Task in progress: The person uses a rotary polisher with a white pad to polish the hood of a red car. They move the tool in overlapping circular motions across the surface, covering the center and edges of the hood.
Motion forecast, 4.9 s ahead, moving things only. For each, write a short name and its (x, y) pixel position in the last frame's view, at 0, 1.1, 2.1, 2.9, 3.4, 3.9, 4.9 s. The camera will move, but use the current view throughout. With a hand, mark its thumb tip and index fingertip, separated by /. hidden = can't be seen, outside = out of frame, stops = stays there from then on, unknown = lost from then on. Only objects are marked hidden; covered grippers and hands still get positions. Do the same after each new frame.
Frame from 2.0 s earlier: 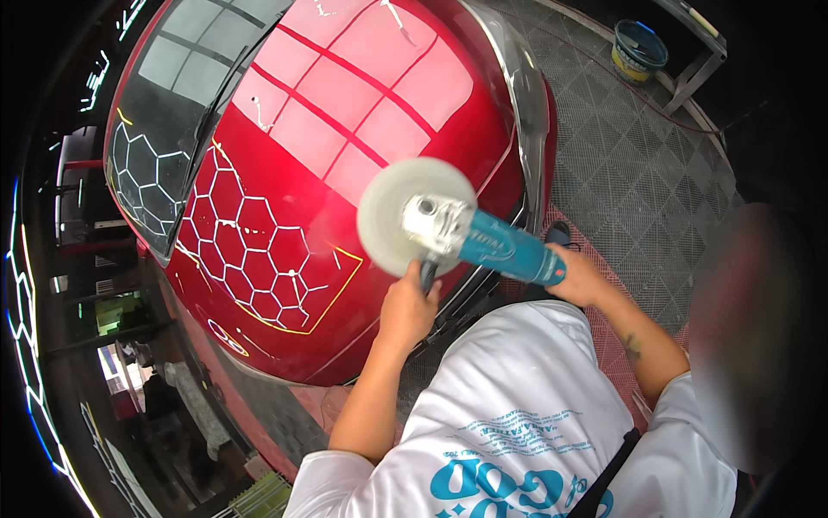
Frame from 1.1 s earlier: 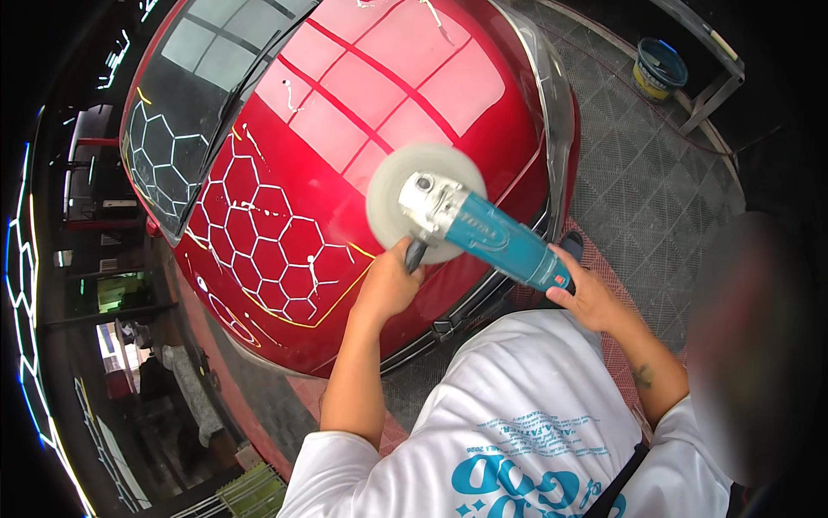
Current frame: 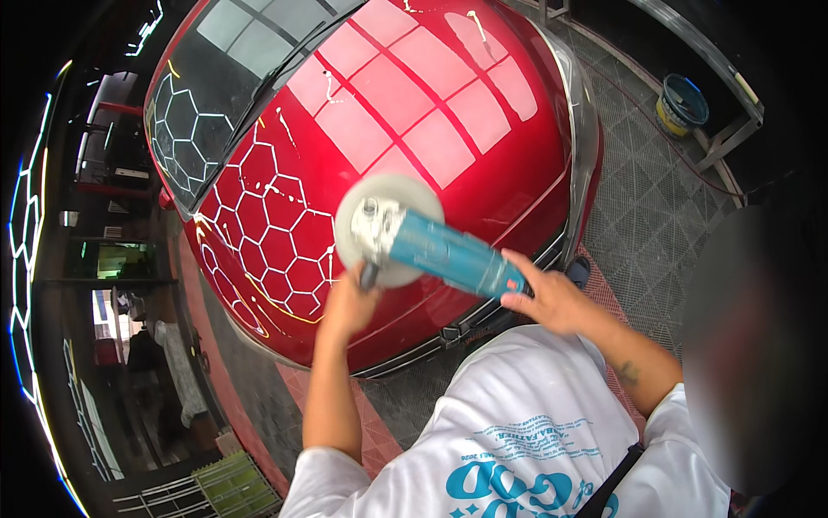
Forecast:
teal rotary polisher with white pad: (414, 241) (405, 343) (548, 167) (526, 47) (503, 47) (467, 36) outside
left hand: (380, 285)/(375, 266) (402, 381)/(393, 371) (543, 206)/(527, 197) (530, 76)/(510, 67) (504, 85)/(485, 83) (485, 72)/(474, 67) outside
right hand: (505, 299)/(510, 252) (501, 350)/(488, 315) (641, 211)/(621, 173) (623, 84)/(597, 63) (601, 48)/(558, 30) (576, 48)/(524, 34) outside

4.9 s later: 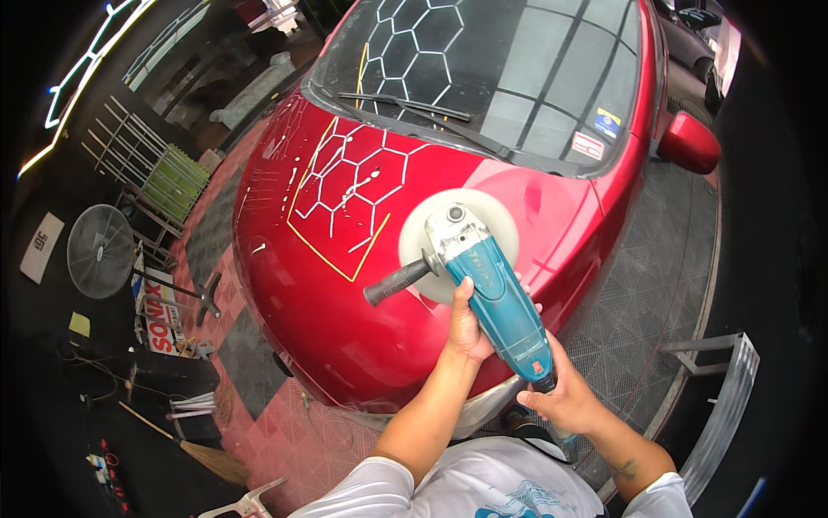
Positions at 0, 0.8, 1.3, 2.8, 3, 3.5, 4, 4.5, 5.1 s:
teal rotary polisher with white pad: (476, 269) (360, 214) (364, 170) (372, 174) (346, 206) (380, 165) (313, 267) (425, 199) (324, 298)
left hand: (465, 273)/(511, 261) (345, 211)/(389, 202) (352, 158)/(389, 155) (358, 161)/(397, 158) (327, 202)/(364, 195) (372, 149)/(403, 148) (298, 277)/(334, 255) (420, 196)/(459, 197) (310, 309)/(347, 284)
right hand: (519, 394)/(542, 325) (405, 316)/(425, 255) (394, 259)/(422, 203) (383, 244)/(420, 211) (365, 274)/(403, 237) (405, 224)/(431, 196) (351, 338)/(380, 297) (467, 266)/(469, 274) (366, 349)/(383, 325)

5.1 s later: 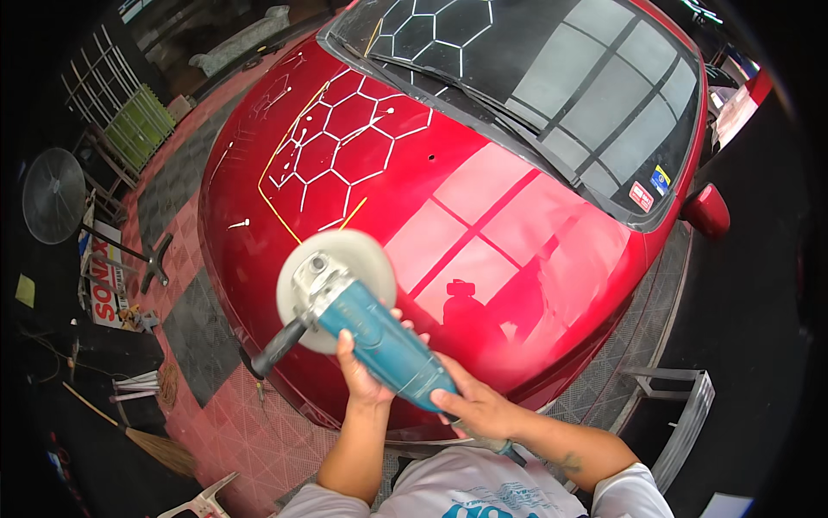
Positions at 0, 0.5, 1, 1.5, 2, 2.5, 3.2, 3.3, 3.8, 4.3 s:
teal rotary polisher with white pad: (357, 319) (488, 235) (375, 275) (395, 282) (432, 248) (353, 349) (523, 323) (505, 344) (625, 301) (639, 313)
left hand: (335, 331)/(383, 300) (476, 221)/(517, 229) (346, 276)/(399, 262) (367, 292)/(423, 267) (417, 240)/(466, 240) (327, 366)/(374, 328) (505, 332)/(540, 315) (490, 351)/(530, 327) (621, 300)/(637, 310) (647, 319)/(652, 319)
right hand: (431, 396)/(429, 356) (522, 348)/(529, 310) (423, 385)/(437, 323) (448, 392)/(471, 329) (479, 358)/(488, 314) (426, 438)/(441, 375) (555, 435)/(573, 379) (549, 448)/(564, 391) (636, 412)/(644, 368) (648, 420)/(652, 383)

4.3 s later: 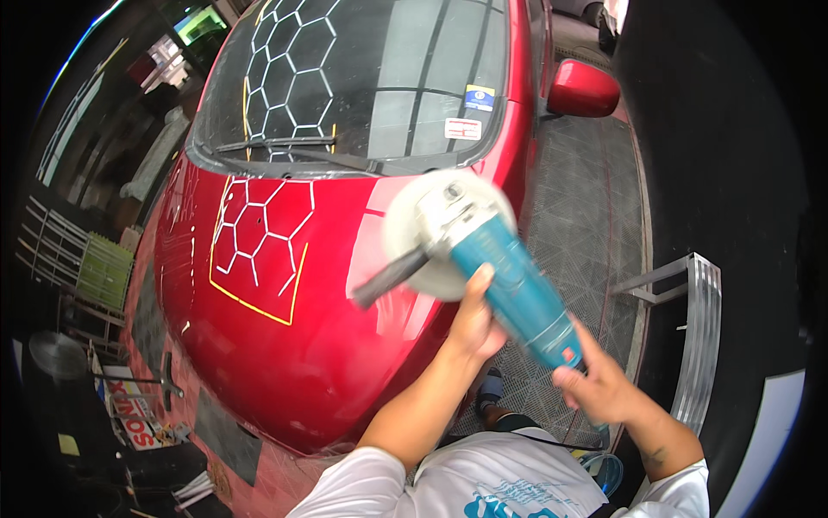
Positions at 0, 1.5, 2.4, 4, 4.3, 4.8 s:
teal rotary polisher with white pad: (484, 259) (429, 325) (506, 276) (368, 436) (300, 450) (377, 323)
left hand: (480, 264)/(521, 253) (442, 338)/(478, 326) (522, 284)/(552, 277) (367, 455)/(407, 420) (293, 463)/(320, 428) (374, 311)/(416, 299)
right hand: (554, 378)/(566, 323) (513, 432)/(515, 392) (585, 376)/(575, 342) (453, 486)/(455, 446) (365, 487)/(372, 451) (441, 404)/(442, 385)

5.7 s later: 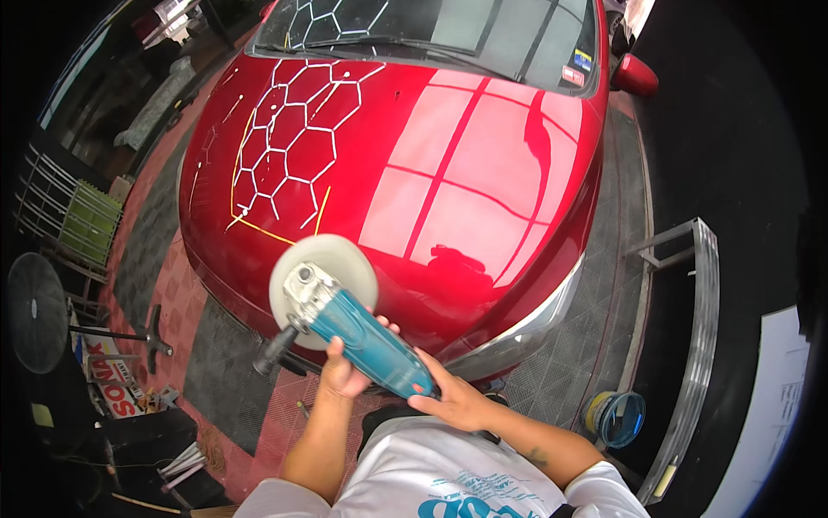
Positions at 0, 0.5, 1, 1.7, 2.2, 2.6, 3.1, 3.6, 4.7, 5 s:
teal rotary polisher with white pad: (344, 321) (511, 274) (347, 251) (338, 294) (371, 351) (290, 302) (226, 256) (187, 216) (179, 196) (181, 199)
left hand: (342, 341)/(377, 310) (519, 292)/(540, 291) (339, 260)/(382, 264) (314, 322)/(345, 331) (354, 382)/(376, 384) (266, 324)/(293, 332) (204, 270)/(230, 282) (172, 223)/(206, 224) (167, 185)/(173, 182) (164, 191)/(172, 186)
right hand: (416, 402)/(424, 349) (518, 393)/(537, 355) (354, 370)/(389, 326) (299, 386)/(329, 377) (335, 432)/(330, 422) (260, 382)/(277, 369) (200, 325)/(226, 319) (173, 277)/(202, 266) (160, 256)/(184, 243) (162, 260)/(186, 256)

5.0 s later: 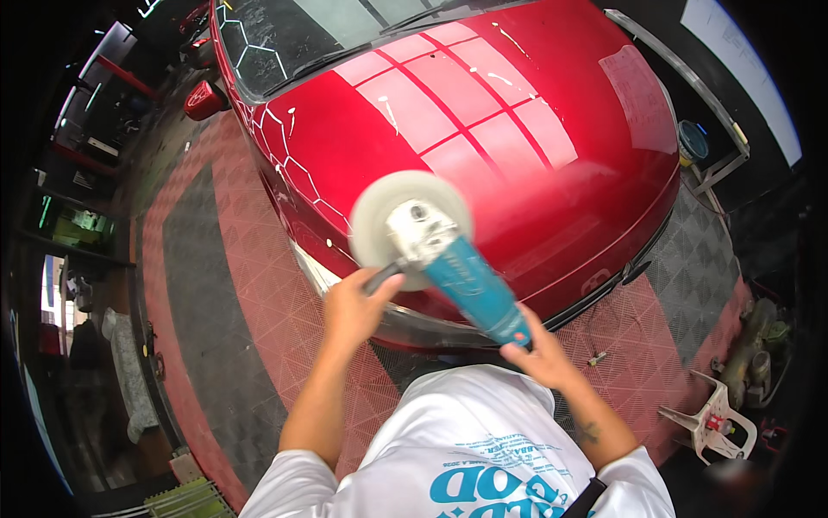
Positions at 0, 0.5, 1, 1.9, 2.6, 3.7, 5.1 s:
teal rotary polisher with white pad: (442, 258) (567, 210) (378, 271) (369, 288) (423, 315) (542, 290) (458, 287)
left hand: (402, 278)/(388, 273) (535, 209)/(511, 205) (335, 296)/(324, 285) (326, 318)/(318, 300) (393, 349)/(381, 333) (517, 309)/(507, 292) (411, 292)/(401, 277)
right hand: (509, 344)/(518, 304) (625, 290)/(605, 283) (448, 354)/(462, 308) (440, 381)/(448, 334) (482, 388)/(493, 353) (554, 374)/(565, 350) (496, 380)/(519, 339)

